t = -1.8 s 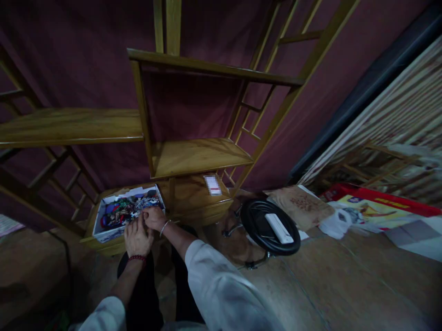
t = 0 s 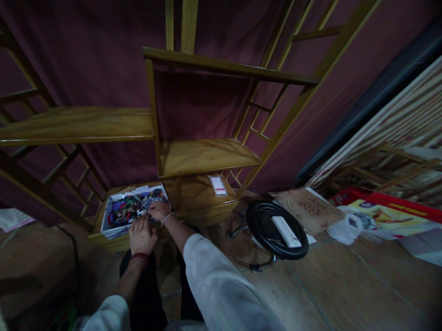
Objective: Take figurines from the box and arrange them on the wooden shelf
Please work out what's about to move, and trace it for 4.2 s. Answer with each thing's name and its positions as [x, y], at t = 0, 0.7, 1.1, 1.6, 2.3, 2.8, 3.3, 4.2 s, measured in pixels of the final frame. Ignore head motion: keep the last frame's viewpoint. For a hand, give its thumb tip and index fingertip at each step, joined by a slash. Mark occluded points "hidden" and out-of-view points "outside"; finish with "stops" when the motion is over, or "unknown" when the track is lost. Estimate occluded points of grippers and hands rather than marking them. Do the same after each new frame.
silver-white figurine: [151, 200] [145, 198] [134, 199] [132, 196] [138, 199] hidden hidden hidden
left hand: [152, 227]/[149, 216] [141, 212]/[143, 204] [130, 211]/[130, 203] [125, 212]/[121, 198] [131, 214]/[134, 210] [144, 211]/[145, 206] stops
right hand: [150, 210]/[149, 210] [148, 203]/[145, 204] [139, 203]/[136, 203] [135, 204]/[133, 205] [153, 202]/[150, 203] [155, 208]/[152, 206] [150, 215]/[152, 207] [154, 212]/[154, 210]

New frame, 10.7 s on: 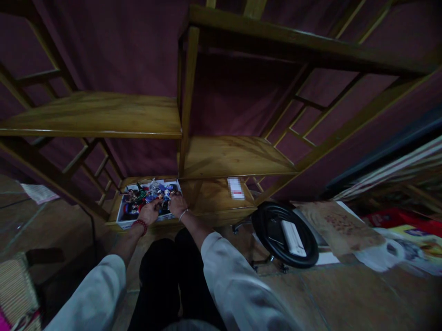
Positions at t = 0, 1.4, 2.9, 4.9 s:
left hand: [157, 207]/[162, 201] [155, 205]/[152, 193] [159, 204]/[158, 202] [157, 206]/[157, 204]
right hand: [171, 203]/[170, 199] [166, 206]/[164, 198] [166, 202]/[164, 195] [162, 196]/[158, 189]

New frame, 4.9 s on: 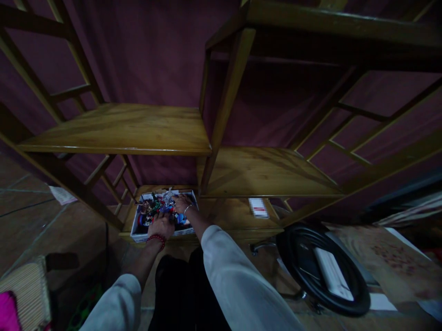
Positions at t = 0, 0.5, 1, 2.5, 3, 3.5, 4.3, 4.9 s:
right hand: [176, 208]/[172, 201] [182, 201]/[179, 199] unknown

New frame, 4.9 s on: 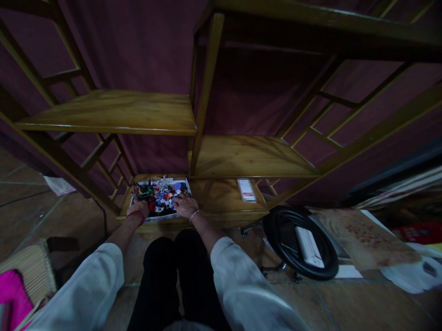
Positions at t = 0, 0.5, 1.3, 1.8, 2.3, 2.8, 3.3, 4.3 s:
left hand: [147, 206]/[145, 206] [152, 208]/[146, 207] [152, 207]/[146, 207] [151, 211]/[145, 206] [152, 204]/[145, 203] [153, 201]/[141, 202] [155, 202]/[150, 206] [155, 198]/[154, 193]

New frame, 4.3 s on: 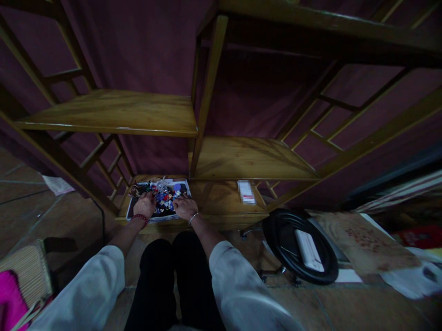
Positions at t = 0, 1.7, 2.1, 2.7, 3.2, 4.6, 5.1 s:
silver-white figurine: [166, 197] [166, 197] [166, 197] [167, 198] [167, 202] [169, 230] [173, 237]
right hand: [174, 204]/[174, 207] [174, 203]/[174, 207] [174, 204]/[174, 207] [174, 203]/[172, 198] [170, 200]/[170, 205] [180, 234]/[175, 237] [188, 246]/[181, 249]

